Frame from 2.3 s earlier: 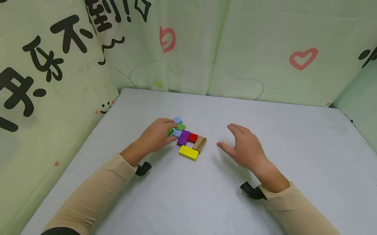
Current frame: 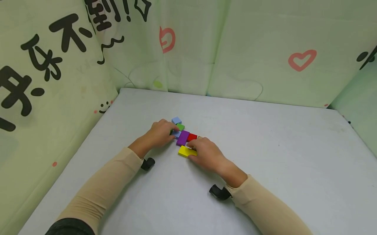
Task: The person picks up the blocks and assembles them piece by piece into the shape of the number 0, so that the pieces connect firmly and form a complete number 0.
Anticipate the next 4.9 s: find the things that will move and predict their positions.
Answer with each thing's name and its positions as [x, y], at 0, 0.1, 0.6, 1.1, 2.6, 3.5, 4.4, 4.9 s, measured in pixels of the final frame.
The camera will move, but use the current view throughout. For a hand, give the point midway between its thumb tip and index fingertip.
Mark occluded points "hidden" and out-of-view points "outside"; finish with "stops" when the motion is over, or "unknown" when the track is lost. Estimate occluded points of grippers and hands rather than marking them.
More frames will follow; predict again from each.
yellow rectangular block: [187, 152] [187, 152] [187, 153] [186, 156] [185, 161] [182, 161] [181, 162] [179, 164]
light blue square block: [176, 134] [176, 134] [176, 136] [174, 140] [171, 147] [169, 149] [165, 153] [165, 155]
left hand: [183, 134] [183, 134] [181, 135] [180, 138] [177, 145] [175, 147] [171, 151] [171, 153]
right hand: [193, 152] [192, 151] [191, 153] [191, 155] [191, 159] [189, 160] [188, 160] [185, 162]

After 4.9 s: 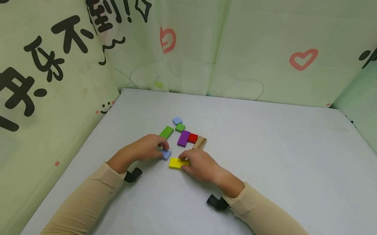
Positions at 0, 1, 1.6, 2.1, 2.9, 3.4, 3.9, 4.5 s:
yellow rectangular block: [179, 164] hidden [178, 164] [174, 166] [170, 165] stops

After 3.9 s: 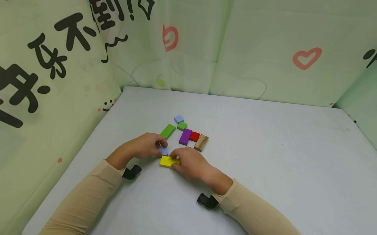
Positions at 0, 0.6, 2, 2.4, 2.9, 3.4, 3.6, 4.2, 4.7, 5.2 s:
right hand: [176, 160] [176, 160] [176, 160] [185, 151] [197, 139] [199, 134] stops

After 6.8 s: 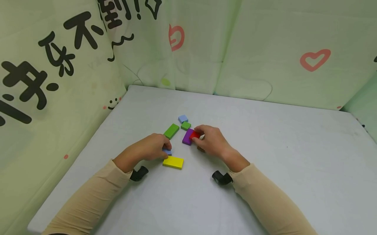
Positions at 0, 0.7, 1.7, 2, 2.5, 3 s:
red square block: [195, 136] [190, 140] [188, 150] [188, 151] [188, 153] [188, 154]
right hand: [198, 135] [193, 141] [191, 149] [191, 151] stops

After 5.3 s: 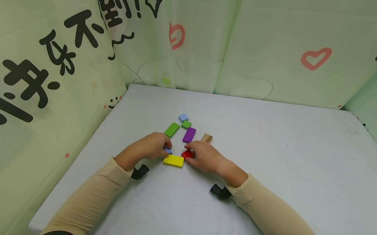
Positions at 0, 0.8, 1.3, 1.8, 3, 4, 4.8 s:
natural wood rectangular block: [206, 139] [206, 139] [206, 139] [206, 142] [204, 141] [198, 139] [192, 137]
right hand: [190, 153] [195, 147] [204, 142] [210, 139] [211, 140] [205, 137] [199, 136]

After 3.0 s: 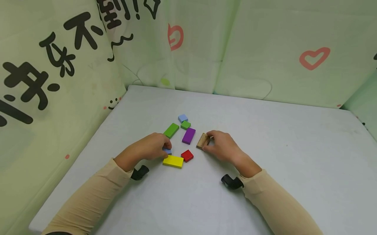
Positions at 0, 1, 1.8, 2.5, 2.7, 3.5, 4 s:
natural wood rectangular block: [203, 141] [197, 139] [191, 137] [188, 138] [187, 138] [192, 139] [194, 141]
purple rectangular block: [188, 136] [188, 136] [183, 135] [180, 135] stops
right hand: [210, 140] [204, 137] [198, 136] unknown

